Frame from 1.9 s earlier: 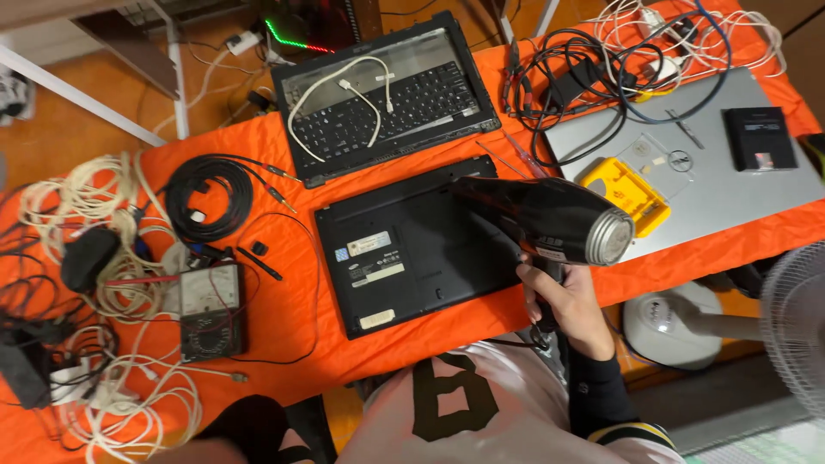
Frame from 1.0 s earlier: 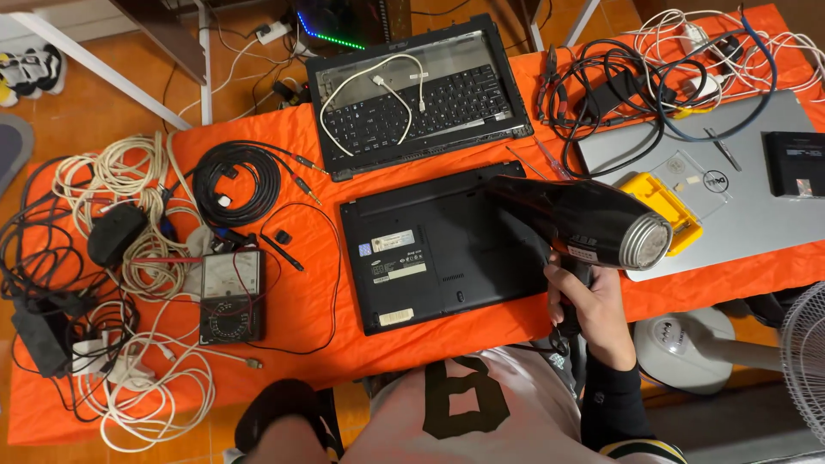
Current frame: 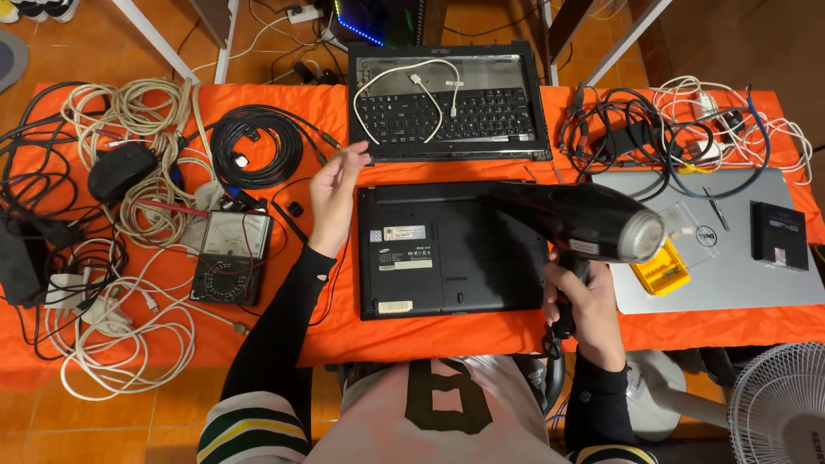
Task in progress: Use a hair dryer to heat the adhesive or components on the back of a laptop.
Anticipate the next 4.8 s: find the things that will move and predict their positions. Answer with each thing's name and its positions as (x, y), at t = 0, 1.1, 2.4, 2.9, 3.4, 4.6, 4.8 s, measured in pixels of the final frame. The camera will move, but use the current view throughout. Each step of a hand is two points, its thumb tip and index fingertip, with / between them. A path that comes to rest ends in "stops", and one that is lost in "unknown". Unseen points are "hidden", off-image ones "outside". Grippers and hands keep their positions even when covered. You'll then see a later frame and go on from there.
black hair dryer: (584, 222) (485, 235) (490, 334) (627, 350) (664, 309) (636, 253) (638, 253)
left hand: (354, 157)/(366, 158) (302, 157)/(346, 145) (305, 169)/(339, 153) (299, 166)/(332, 149) (287, 163)/(315, 141) (268, 167)/(292, 141) (277, 167)/(302, 145)
right hand: (553, 269)/(552, 261) (465, 285)/(465, 275) (499, 391)/(484, 377) (612, 401)/(606, 386) (633, 356)/(634, 346) (592, 292)/(591, 284) (595, 291)/(593, 283)

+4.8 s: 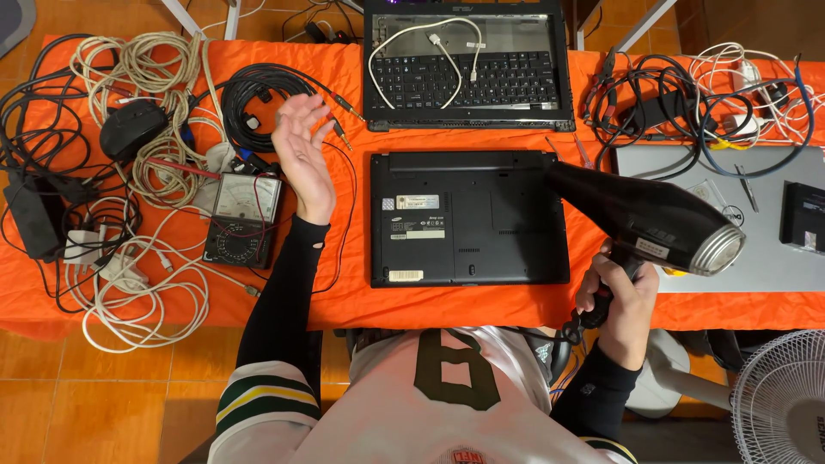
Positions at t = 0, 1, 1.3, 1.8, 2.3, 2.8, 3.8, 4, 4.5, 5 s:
black hair dryer: (651, 224) (557, 202) (513, 187) (489, 177) (485, 184) (523, 183) (655, 211) (612, 217) (521, 210) (477, 243)
left hand: (282, 120)/(308, 96) (367, 143)/(381, 125) (333, 131)/(349, 113) (316, 120)/(343, 101) (295, 118)/(325, 99) (293, 117)/(322, 101) (299, 120)/(329, 107) (302, 118)/(333, 108) (300, 121)/(332, 113) (305, 133)/(338, 131)
right hand: (602, 261)/(601, 253) (524, 250)/(524, 242) (487, 240)/(485, 235) (468, 232)/(466, 227) (462, 234)/(461, 230) (490, 235)/(490, 227) (600, 250)/(600, 245) (570, 259)/(569, 254) (492, 260)/(493, 252) (469, 296)/(466, 287)

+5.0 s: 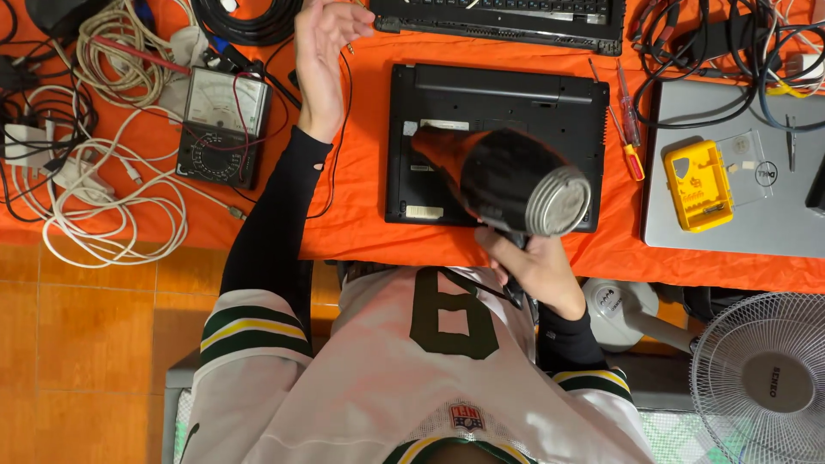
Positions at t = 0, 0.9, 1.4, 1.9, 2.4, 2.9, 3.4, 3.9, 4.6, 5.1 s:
black hair dryer: (507, 182) (647, 268) (712, 278) (740, 239) (729, 190) (711, 189) (708, 187) (713, 186) (707, 183) (707, 181)
left hand: (308, 8)/(351, 11) (301, 6)/outside outside outside outside stops
right hand: (488, 240)/(485, 230) (607, 315)/(604, 299) (664, 324)/(663, 316) (667, 283)/(673, 276) (648, 231)/(649, 221) (634, 227)/(634, 221) (633, 225)/(632, 218) (634, 224)/(634, 218) (632, 220)/(631, 214) (630, 219)/(630, 211)

